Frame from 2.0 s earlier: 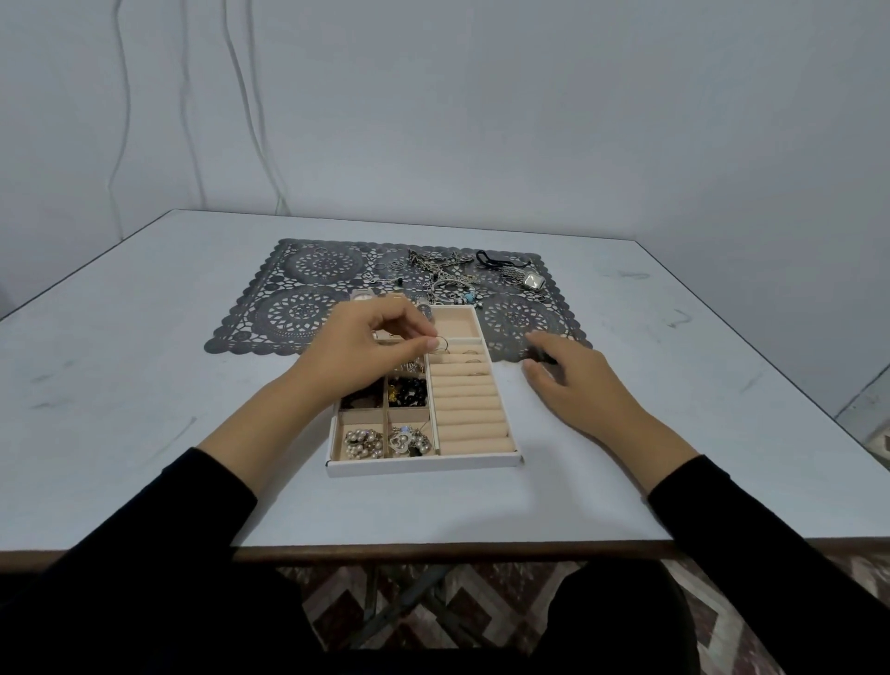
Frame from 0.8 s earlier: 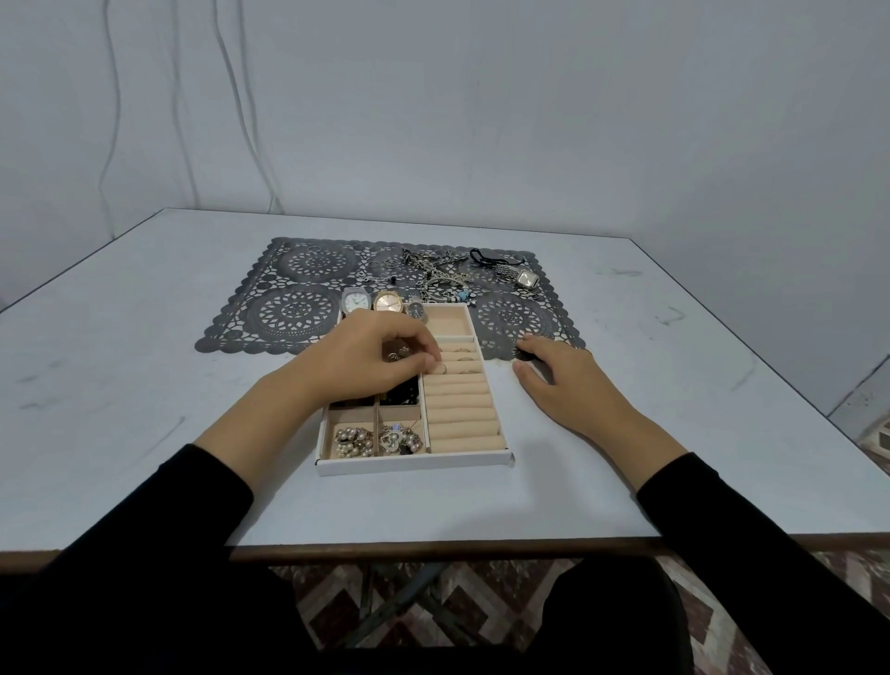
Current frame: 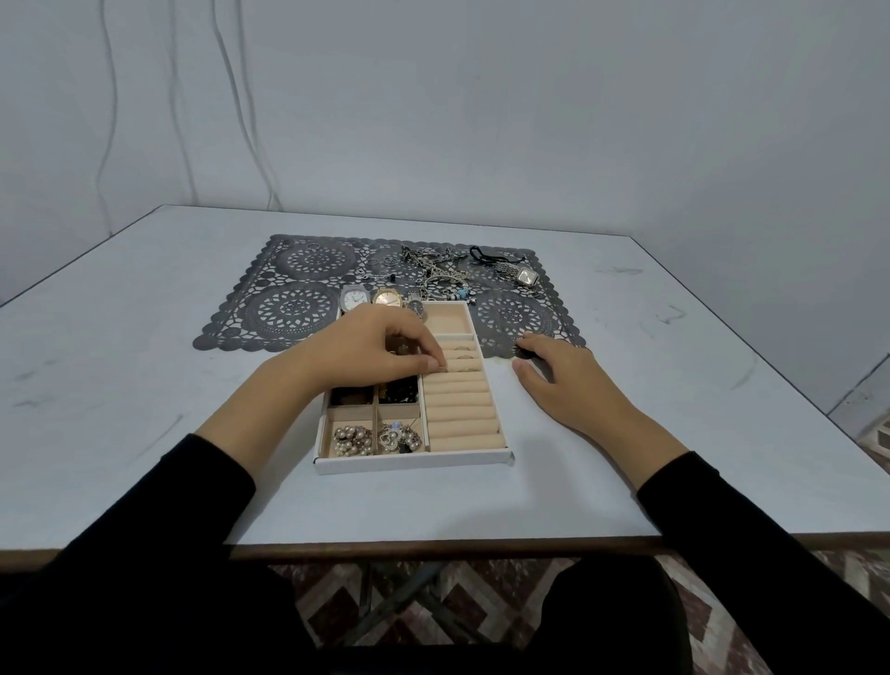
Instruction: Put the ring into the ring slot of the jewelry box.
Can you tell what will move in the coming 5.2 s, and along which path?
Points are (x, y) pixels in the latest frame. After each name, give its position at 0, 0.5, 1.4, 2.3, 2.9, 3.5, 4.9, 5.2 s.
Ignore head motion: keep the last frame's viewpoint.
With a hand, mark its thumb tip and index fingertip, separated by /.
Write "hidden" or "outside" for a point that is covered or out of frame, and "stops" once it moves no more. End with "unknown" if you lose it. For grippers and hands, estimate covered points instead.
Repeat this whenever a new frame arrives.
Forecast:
thin metal ring: hidden hidden hidden hidden hidden (384, 257) (416, 232) (429, 229)
thin metal ring: hidden hidden hidden hidden hidden (377, 259) (363, 236) (365, 237)
left hand: (440, 363)/(448, 359) (443, 367)/(447, 360) (331, 278)/(336, 271) (373, 258)/(381, 252) (375, 259)/(372, 254) (376, 258)/(375, 250) (361, 239)/(360, 236) (362, 242)/(358, 236)
right hand: (519, 359)/(516, 345) (520, 359)/(515, 344) (464, 276)/(461, 260) (394, 256)/(392, 251) (389, 259)/(382, 252) (384, 254)/(381, 254) (416, 235)/(416, 227) (430, 231)/(432, 223)

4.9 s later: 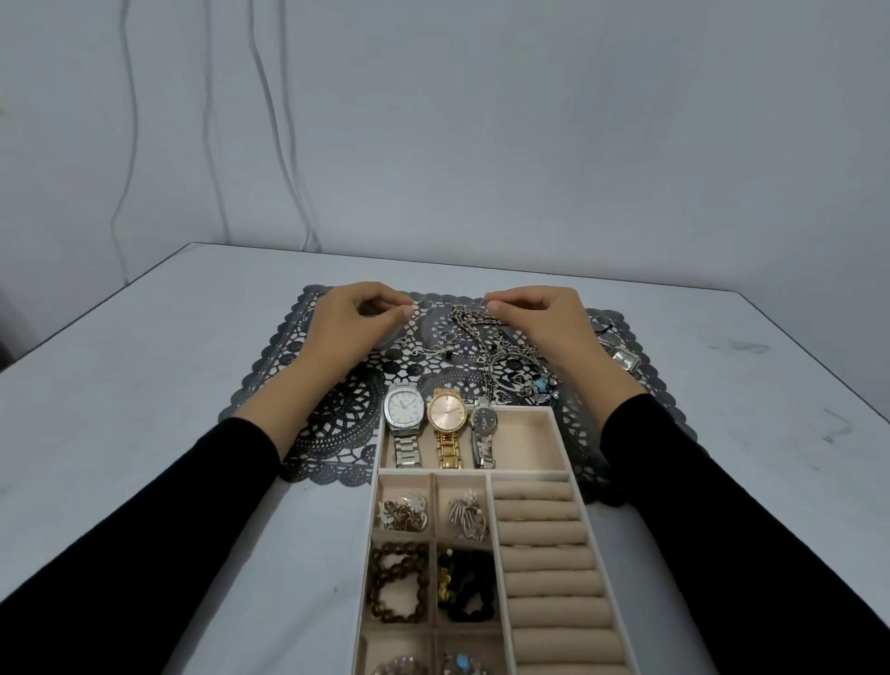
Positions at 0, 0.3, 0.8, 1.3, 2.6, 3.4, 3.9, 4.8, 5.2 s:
thin metal ring: (485, 302) (507, 307) (544, 347) (591, 453) (574, 569) stops
thin metal ring: (416, 305) (420, 315) (455, 360) (474, 433) (502, 470) (502, 475) (506, 483) (530, 547) (536, 562)
left hand: (414, 308)/(412, 304) (416, 323)/(411, 313) (453, 374)/(452, 359) (468, 451)/(464, 430) (498, 486)/(496, 465) (497, 492)/(498, 474) (502, 500)/(500, 479) (537, 571)/(535, 545) (542, 579)/(545, 561)
right hand: (485, 306)/(485, 296) (509, 312)/(512, 299) (553, 359)/(554, 343) (610, 470)/(610, 453) (600, 576)/(580, 573) (591, 579)/(574, 575) (593, 587)/(575, 573) (633, 505)/(621, 475) (630, 504)/(618, 467)

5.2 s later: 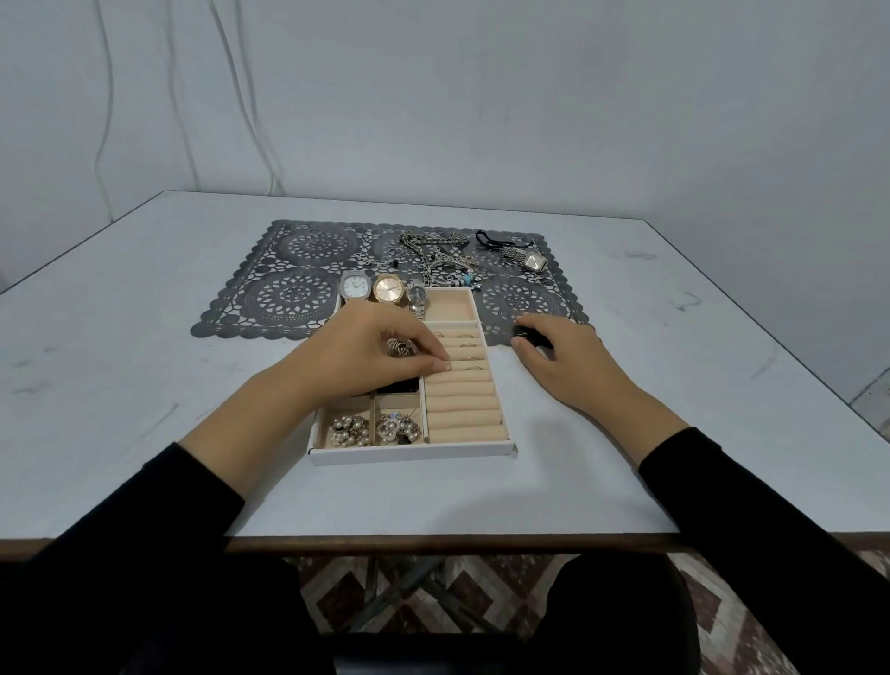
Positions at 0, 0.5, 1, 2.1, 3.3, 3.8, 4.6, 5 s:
thin metal ring: hidden hidden hidden hidden hidden (401, 248) (412, 235) (415, 234)
left hand: (444, 362)/(447, 354) (444, 359)/(453, 354) (445, 364)/(456, 359) (341, 261)/(349, 252) (335, 238)/(344, 238) (336, 245)/(338, 240) stops
right hand: (518, 338)/(514, 320) (520, 337)/(514, 325) (521, 339)/(516, 328) (470, 269)/(468, 254) (398, 245)/(396, 246) (399, 250)/(403, 249) (413, 233)/(418, 234) (415, 235)/(419, 235)

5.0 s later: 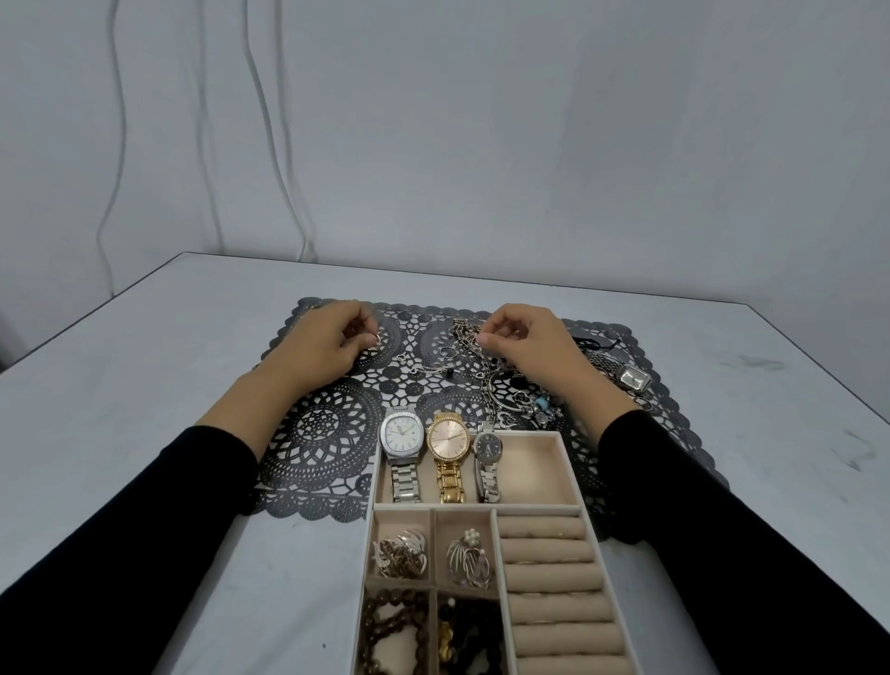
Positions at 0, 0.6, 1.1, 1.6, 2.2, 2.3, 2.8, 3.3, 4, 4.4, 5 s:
thin metal ring: (477, 335) (510, 364) (570, 409) (621, 544) (614, 660) (613, 663) (607, 667) (599, 658) stops
thin metal ring: (375, 337) (378, 356) (425, 389) (480, 496) (499, 523) (502, 521) (501, 525) (504, 527) (550, 619) (557, 645) (553, 642)
left hand: (370, 336)/(373, 333) (377, 355)/(370, 355) (421, 390)/(416, 390) (476, 515)/(476, 510) (500, 542)/(497, 535) (501, 546)/(499, 537) (499, 551)/(496, 531) (499, 553)/(496, 531) (557, 636)/(550, 623) (565, 672)/(559, 647) (553, 655)/(571, 652)
right hand: (478, 336)/(482, 337) (518, 370)/(516, 360) (582, 415)/(578, 398) (637, 554)/(633, 534) (631, 658)/(628, 650) (627, 666)/(622, 659) (626, 667)/(611, 658) (613, 663)/(599, 655) (656, 537)/(640, 489) (647, 550)/(637, 531) (650, 553)/(639, 529)

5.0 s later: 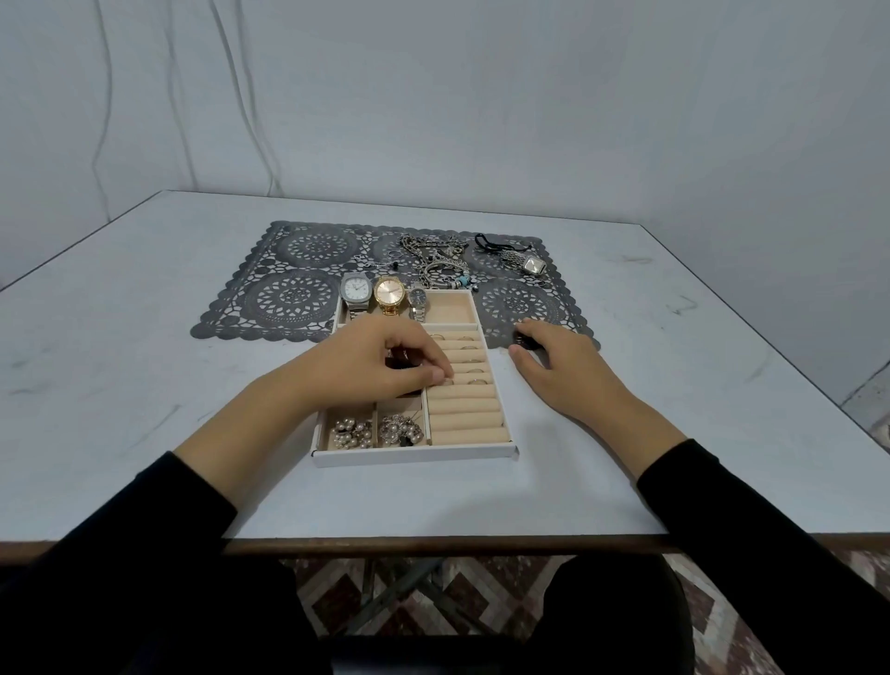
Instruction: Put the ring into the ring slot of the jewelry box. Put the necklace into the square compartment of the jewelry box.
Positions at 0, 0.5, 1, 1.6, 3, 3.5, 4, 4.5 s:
left hand: (443, 373)/(453, 371) (448, 378)/(458, 371) (375, 271)/(384, 263) (358, 270)/(366, 253) (385, 252)/(397, 245) (384, 253)/(391, 250) (364, 248)/(373, 246) (363, 252)/(363, 250)
right hand: (516, 344)/(515, 339) (515, 345)/(516, 337) (517, 312)/(518, 299) (462, 264)/(460, 261) (461, 250)/(451, 246) (469, 244)/(462, 246) (471, 234)/(464, 235) (465, 237)/(456, 235)

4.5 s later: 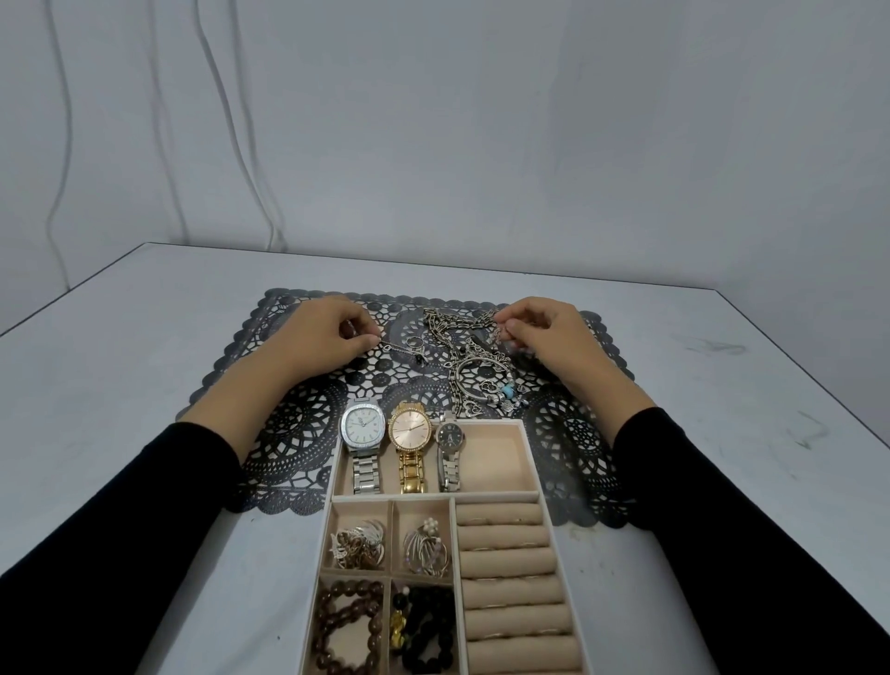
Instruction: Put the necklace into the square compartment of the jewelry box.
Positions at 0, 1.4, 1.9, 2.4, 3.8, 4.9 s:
thin silver necklace with black pendant: (419, 358) (413, 360) (416, 353) (408, 339) (315, 646) outside
small gold jewelry piece: (498, 327) (495, 343) (500, 343) (505, 325) (478, 507) outside
left hand: (376, 339)/(376, 335) (401, 350)/(395, 340) (412, 351)/(418, 347) (406, 330)/(407, 328) (330, 529)/(338, 511) (313, 571)/(326, 552)
right hand: (510, 325)/(497, 322) (513, 346)/(492, 342) (519, 346)/(501, 345) (511, 326)/(509, 321) (505, 521)/(483, 487) outside

